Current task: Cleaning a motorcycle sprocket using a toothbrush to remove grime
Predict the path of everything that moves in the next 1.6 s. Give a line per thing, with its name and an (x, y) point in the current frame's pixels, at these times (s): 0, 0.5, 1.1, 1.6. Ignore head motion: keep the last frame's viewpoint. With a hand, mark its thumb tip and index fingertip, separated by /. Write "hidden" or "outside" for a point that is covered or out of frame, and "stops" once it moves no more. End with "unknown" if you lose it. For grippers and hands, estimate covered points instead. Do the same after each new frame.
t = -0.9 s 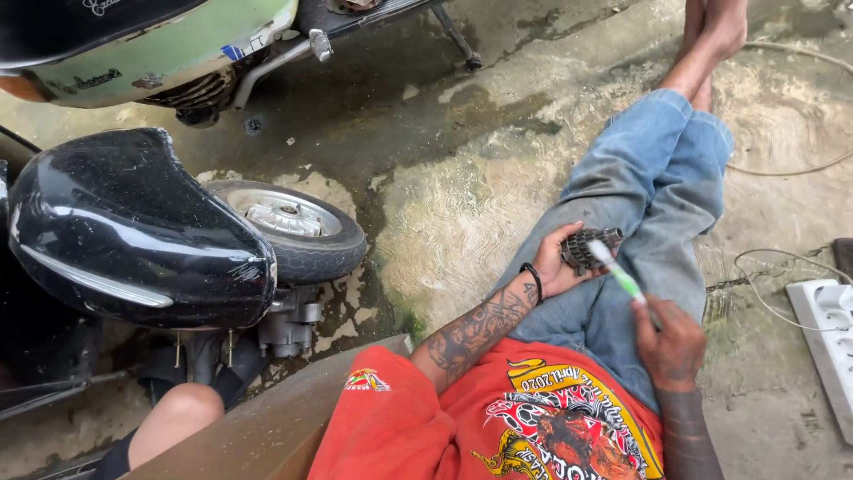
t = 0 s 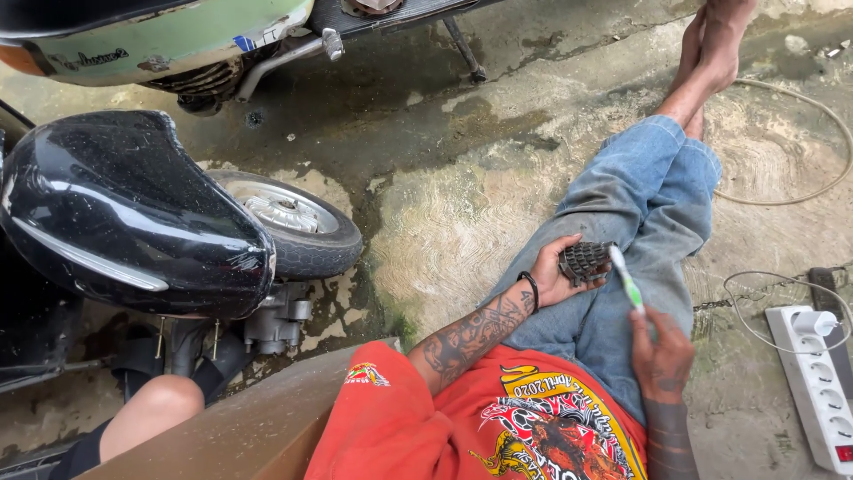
green and white toothbrush: (629, 285) (629, 286) (612, 297) (626, 295)
right hand: (636, 315)/(644, 306) (635, 311)/(638, 306) (623, 321)/(628, 314) (636, 319)/(640, 313)

